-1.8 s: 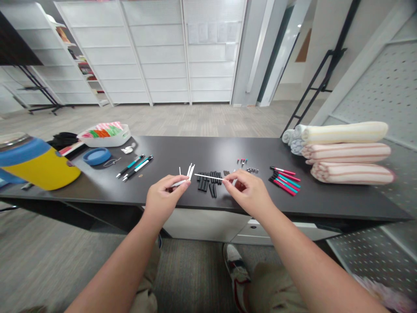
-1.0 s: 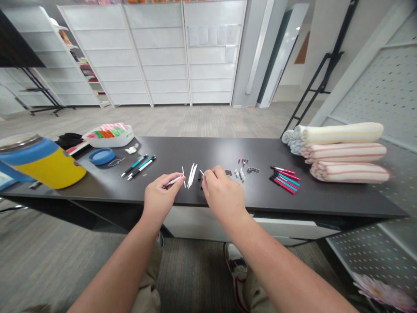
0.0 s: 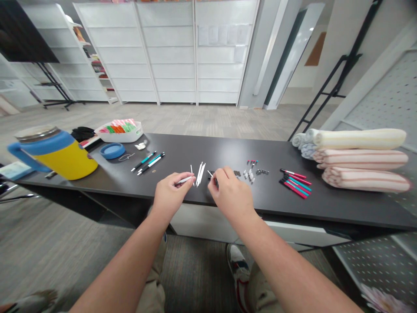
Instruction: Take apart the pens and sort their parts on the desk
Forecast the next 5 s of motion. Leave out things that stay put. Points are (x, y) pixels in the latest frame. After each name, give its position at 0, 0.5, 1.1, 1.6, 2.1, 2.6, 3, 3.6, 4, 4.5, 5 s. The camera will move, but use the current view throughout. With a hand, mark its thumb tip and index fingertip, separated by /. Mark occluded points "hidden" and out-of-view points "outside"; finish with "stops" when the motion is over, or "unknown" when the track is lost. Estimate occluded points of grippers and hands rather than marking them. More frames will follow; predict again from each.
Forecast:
white ink refill: (210, 174) (206, 176) (205, 176) (201, 173) (201, 169) stops
white pen barrel: (184, 180) (185, 180) (186, 181) (188, 182) (190, 182) (188, 182) (201, 185) (219, 182) (222, 182) (220, 182) (217, 178)
left hand: (193, 178)/(194, 177) (193, 178)/(193, 177) (193, 180)/(194, 178) (195, 181)/(196, 179) (197, 182)/(198, 181) (197, 181)/(197, 180) (204, 189)/(206, 186) (222, 184)/(219, 176) (221, 182)/(216, 177) (216, 183)/(212, 178) (212, 176)/(207, 175)
right hand: (216, 178)/(217, 181) (211, 181)/(209, 181) (208, 186)/(205, 182) (207, 187)/(203, 178) (207, 187)/(202, 178) (210, 183)/(204, 176) (210, 190)/(208, 184) (228, 187)/(227, 184) (228, 187)/(226, 186) (227, 187)/(226, 188) (230, 184)/(228, 187)

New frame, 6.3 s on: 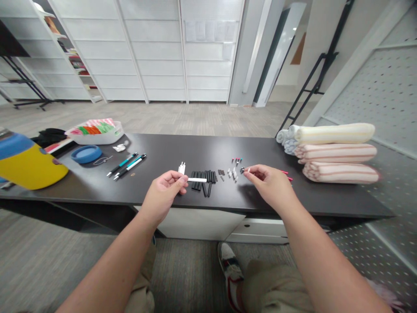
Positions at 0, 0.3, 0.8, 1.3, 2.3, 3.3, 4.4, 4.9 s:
white pen barrel: (196, 180) (197, 180) (197, 180) (197, 181) (198, 182) (197, 183) (200, 195) (259, 176)
left hand: (187, 177)/(186, 180) (188, 177)/(186, 180) (188, 178)/(187, 180) (189, 178)/(187, 181) (190, 178)/(188, 181) (190, 179)/(188, 182) (196, 199)/(196, 192) (197, 198)/(195, 197)
right hand: (245, 174)/(245, 174) (241, 183)/(240, 182) (239, 183)/(242, 182) (239, 182)/(240, 184) (238, 177)/(237, 177) (241, 175)/(244, 183) (210, 199)/(206, 195) (263, 185)/(266, 183)

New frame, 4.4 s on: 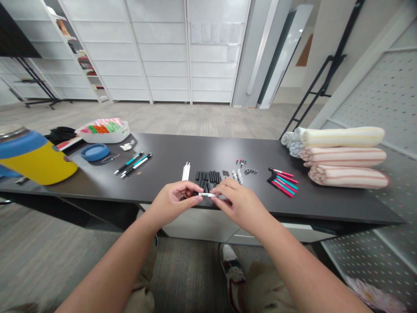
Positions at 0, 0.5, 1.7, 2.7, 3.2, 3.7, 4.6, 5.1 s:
white pen barrel: (206, 195) (264, 177) (269, 190) (272, 181) (277, 183) (283, 186) stops
white pen with black grip: (137, 166) (137, 166) (137, 166) (137, 165) (139, 166) (149, 160) (210, 196) (212, 194)
left hand: (202, 199)/(201, 191) (202, 198)/(200, 197) (199, 203)/(198, 205) (135, 173)/(131, 172) (136, 174)/(132, 173) (141, 170)/(140, 169) (195, 203)/(195, 199) (197, 202)/(193, 195)
right hand: (215, 199)/(212, 195) (268, 187)/(271, 185) (279, 196)/(280, 198) (275, 186)/(275, 185) (248, 180)/(247, 181) (234, 189)/(233, 189) (231, 186)/(239, 203) (235, 184)/(240, 201)

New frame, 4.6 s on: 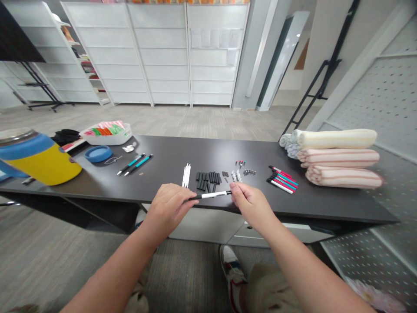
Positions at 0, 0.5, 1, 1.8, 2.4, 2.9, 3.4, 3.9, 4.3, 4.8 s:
white pen with black grip: (210, 195) (212, 192) (212, 192) (207, 190) (207, 189) (207, 189) (207, 189) (206, 187) (204, 186) (202, 186)
left hand: (195, 202)/(196, 197) (198, 201)/(194, 195) (199, 199)/(196, 192) (192, 190)/(192, 192) (191, 188)/(192, 192) stops
right hand: (230, 186)/(238, 202) (234, 183)/(239, 200) (234, 182)/(239, 198) (228, 192)/(228, 193) (228, 192)/(225, 190) (228, 190)/(226, 189) (229, 190)/(228, 190) (231, 185)/(231, 186) (238, 184)/(236, 183) (253, 160)/(249, 157)

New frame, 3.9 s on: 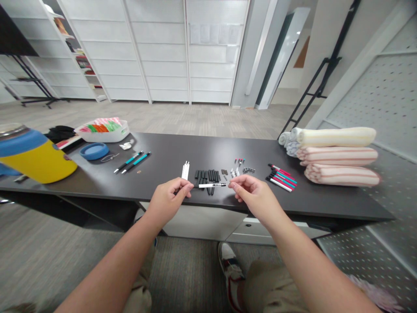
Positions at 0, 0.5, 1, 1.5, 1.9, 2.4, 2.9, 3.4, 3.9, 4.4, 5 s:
right hand: (231, 184)/(230, 185) (238, 182)/(235, 181) (253, 158)/(249, 155) (247, 162)/(242, 158) (241, 162)/(238, 157) (243, 163)/(238, 159) (242, 163)/(237, 159) (234, 163)/(232, 163) (233, 164)/(232, 164) (233, 163)/(233, 165) (240, 154)/(239, 154)

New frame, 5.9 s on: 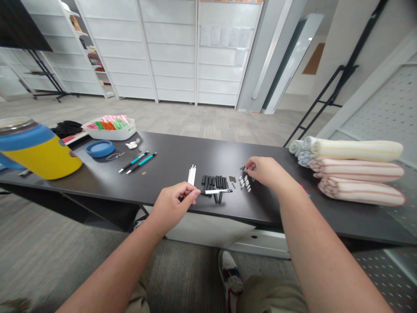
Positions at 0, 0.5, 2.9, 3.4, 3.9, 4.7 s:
right hand: (251, 172)/(247, 169) (249, 167)/(247, 167) (239, 160)/(241, 161) (249, 166)/(250, 167) (247, 170)/(247, 171) (247, 170)/(246, 171)

